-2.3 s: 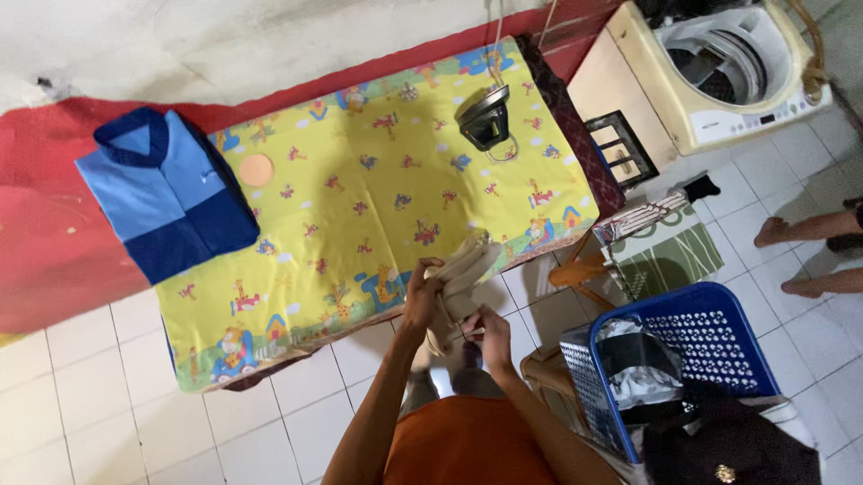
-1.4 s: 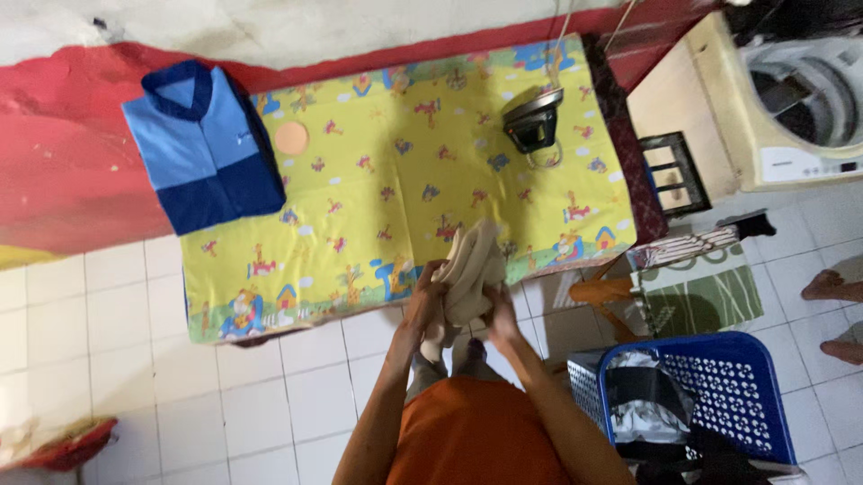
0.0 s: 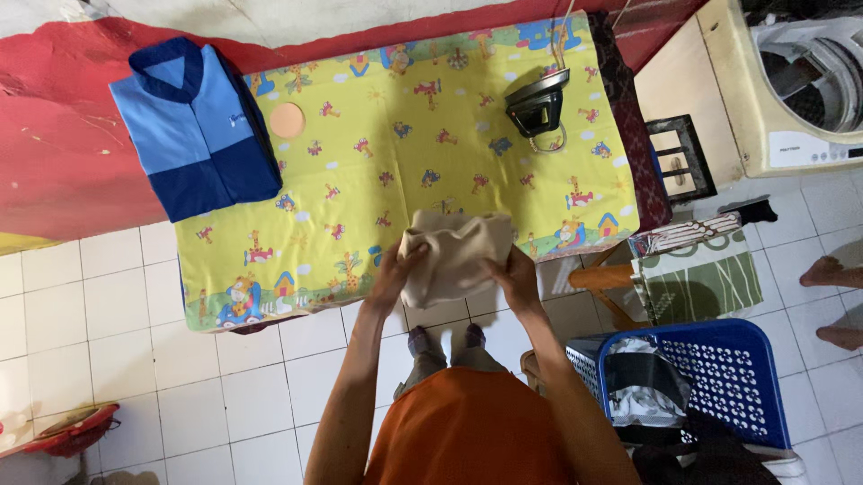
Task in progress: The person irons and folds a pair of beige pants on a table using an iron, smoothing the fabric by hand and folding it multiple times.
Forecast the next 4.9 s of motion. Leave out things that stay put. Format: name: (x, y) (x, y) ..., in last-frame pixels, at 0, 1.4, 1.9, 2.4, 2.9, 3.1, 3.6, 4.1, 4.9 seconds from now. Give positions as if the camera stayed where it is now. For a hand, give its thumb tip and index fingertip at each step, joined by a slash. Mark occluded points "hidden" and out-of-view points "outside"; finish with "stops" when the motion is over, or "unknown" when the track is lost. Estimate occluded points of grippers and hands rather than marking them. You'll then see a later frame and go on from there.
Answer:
beige pants: (454, 256) (444, 264) (446, 274) (450, 262) (437, 246) (440, 244) (445, 243) (439, 250) (412, 238)
left hand: (423, 250)/(428, 241) (409, 247)/(400, 240) (455, 252)/(451, 223) (459, 244)/(443, 221) (432, 204)/(432, 198) (446, 195)/(438, 192) (448, 189)/(446, 176) (441, 216)/(437, 209) (394, 176)/(396, 154)
right hand: (484, 263)/(485, 254) (483, 249)/(485, 238) (463, 248)/(464, 237) (476, 241)/(481, 229) (458, 208)/(468, 193) (451, 217)/(467, 174) (461, 205)/(467, 170) (446, 233)/(453, 203) (474, 278)/(477, 260)

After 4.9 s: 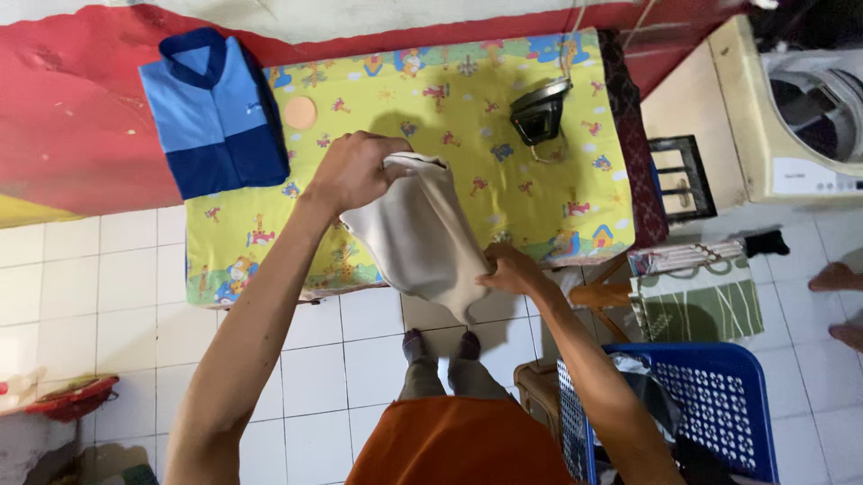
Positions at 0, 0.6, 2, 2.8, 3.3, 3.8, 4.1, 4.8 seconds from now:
beige pants: (421, 236) (397, 232) (408, 245) (402, 253) (405, 262) (408, 276) (413, 274) (404, 252)
left hand: (407, 171)/(411, 151) (349, 166)/(343, 152) (315, 198)/(302, 195) (335, 203)/(335, 196) (328, 245)/(333, 199) (442, 248)/(436, 240) (439, 242)/(439, 231) (403, 196)/(401, 186)
right hand: (479, 282)/(483, 265) (492, 255)/(491, 256) (505, 238)/(502, 250) (507, 257)/(506, 264) (469, 241)/(471, 249) (455, 250)/(457, 253) (455, 292)/(461, 277) (445, 301)/(455, 275)

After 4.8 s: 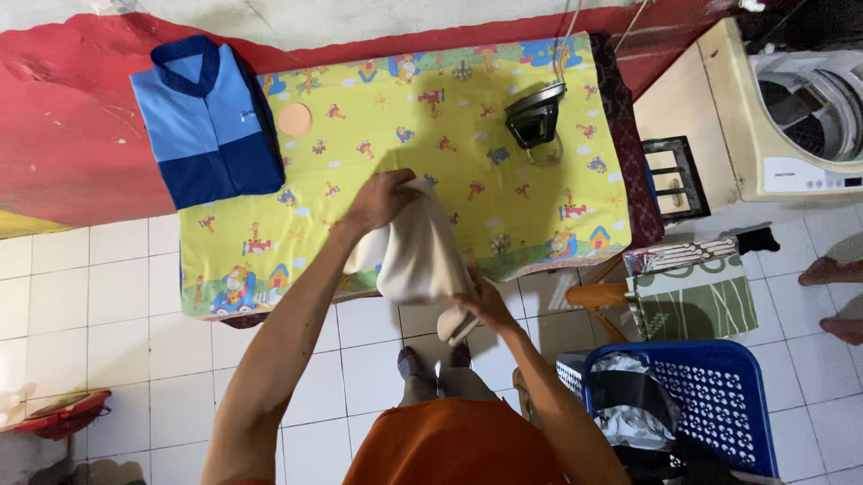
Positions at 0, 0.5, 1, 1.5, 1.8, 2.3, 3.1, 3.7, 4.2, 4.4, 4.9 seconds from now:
beige pants: (415, 252) (431, 253) (433, 252) (452, 243) (485, 221) (476, 224) (442, 215) (437, 189) (459, 215) (461, 210) (469, 214)
left hand: (416, 196)/(413, 185) (420, 197)/(416, 187) (397, 171)/(390, 162) (405, 170)/(395, 163) (429, 189)/(421, 172) (384, 226)/(382, 215) (367, 202)/(362, 202) (442, 232)/(454, 204) (430, 229)/(437, 220) (431, 253)/(442, 246) (466, 190)/(473, 181)
right hand: (456, 299)/(465, 273) (494, 299)/(497, 286) (492, 290)/(504, 278) (531, 295)/(532, 289) (587, 256)/(586, 246) (581, 213)/(583, 198) (543, 211)/(548, 199) (558, 224)/(565, 199) (597, 208)/(596, 221) (609, 167)/(606, 170) (631, 234)/(629, 242)

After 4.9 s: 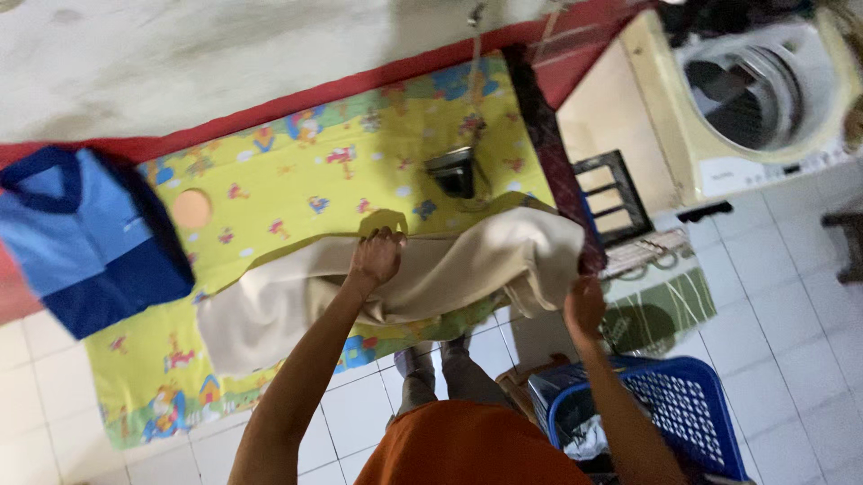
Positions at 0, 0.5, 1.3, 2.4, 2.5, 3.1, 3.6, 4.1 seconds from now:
beige pants: (402, 279) (403, 284) (410, 271) (394, 272) (393, 274) (383, 285) (373, 279) (363, 278)
left hand: (393, 256)/(400, 242) (417, 257)/(413, 239) (403, 270)/(406, 261) (377, 318)/(383, 300) (368, 323)/(371, 296) (302, 339)/(295, 305) (253, 342)/(254, 323) (232, 357)/(235, 330)
right hand: (575, 275)/(575, 279) (554, 292)/(544, 292) (519, 269)/(522, 269) (551, 209)/(568, 190) (532, 208)/(545, 193) (333, 337)/(330, 298) (344, 302)/(345, 295) (339, 335)/(330, 313)

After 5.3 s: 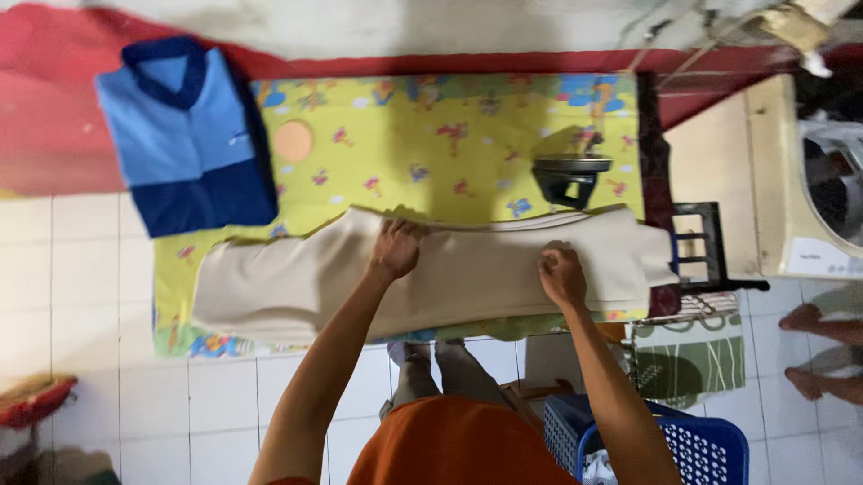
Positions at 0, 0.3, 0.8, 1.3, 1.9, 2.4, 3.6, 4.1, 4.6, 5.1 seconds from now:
beige pants: (425, 276) (434, 278) (433, 277) (439, 278) (434, 277) (445, 281) (489, 261) (542, 277) (534, 253) (498, 256)
left hand: (412, 245)/(425, 232) (441, 247)/(434, 233) (445, 252)/(441, 236) (459, 252)/(461, 233) (457, 252)/(460, 231) (460, 241)/(470, 229) (633, 249)/(634, 225) (640, 244)/(651, 224) (640, 252)/(658, 250) (639, 234)/(649, 225)
right hand: (542, 262)/(547, 254) (577, 256)/(585, 244) (624, 231)/(636, 252) (648, 224)/(652, 213) (648, 258)/(655, 266) (669, 262)/(666, 271) (647, 278)/(651, 284) (638, 295)/(644, 299) (667, 304)/(686, 311) (639, 282)/(638, 289)

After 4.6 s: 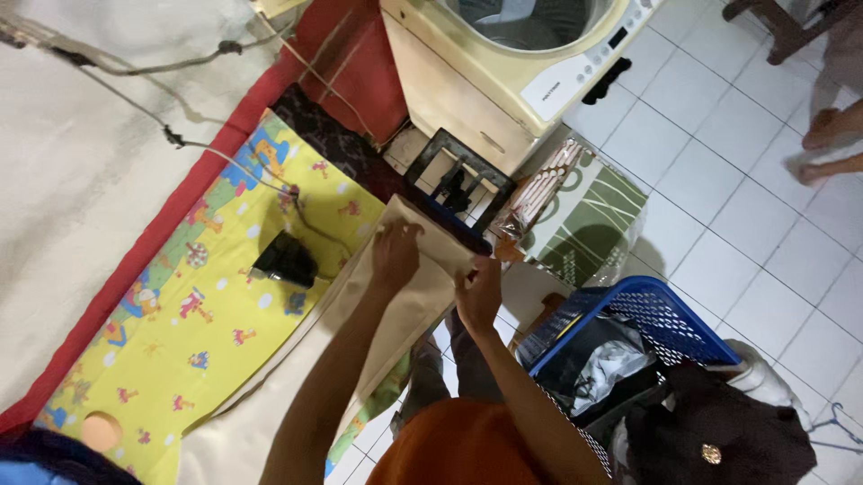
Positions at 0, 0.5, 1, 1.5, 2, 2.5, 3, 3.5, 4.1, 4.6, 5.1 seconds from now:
beige pants: (299, 370) (293, 385) (299, 372) (299, 369) (288, 404) (310, 403) (281, 410) (271, 416) (271, 431) (253, 455) (271, 459)
left hand: (408, 243)/(418, 228) (393, 230)/(391, 217) (395, 216)/(399, 188) (378, 218)/(383, 209) (378, 262)/(384, 248) (250, 468)/(255, 456) outside outside/(172, 480) outside outside outside
right hand: (458, 271)/(475, 262) (440, 256)/(449, 258) (466, 229)/(469, 227) (461, 229)/(466, 226) (429, 244)/(426, 233) (285, 383)/(279, 384) (282, 342)/(278, 338) (251, 361)/(243, 355) (211, 404)/(218, 396) outside outside

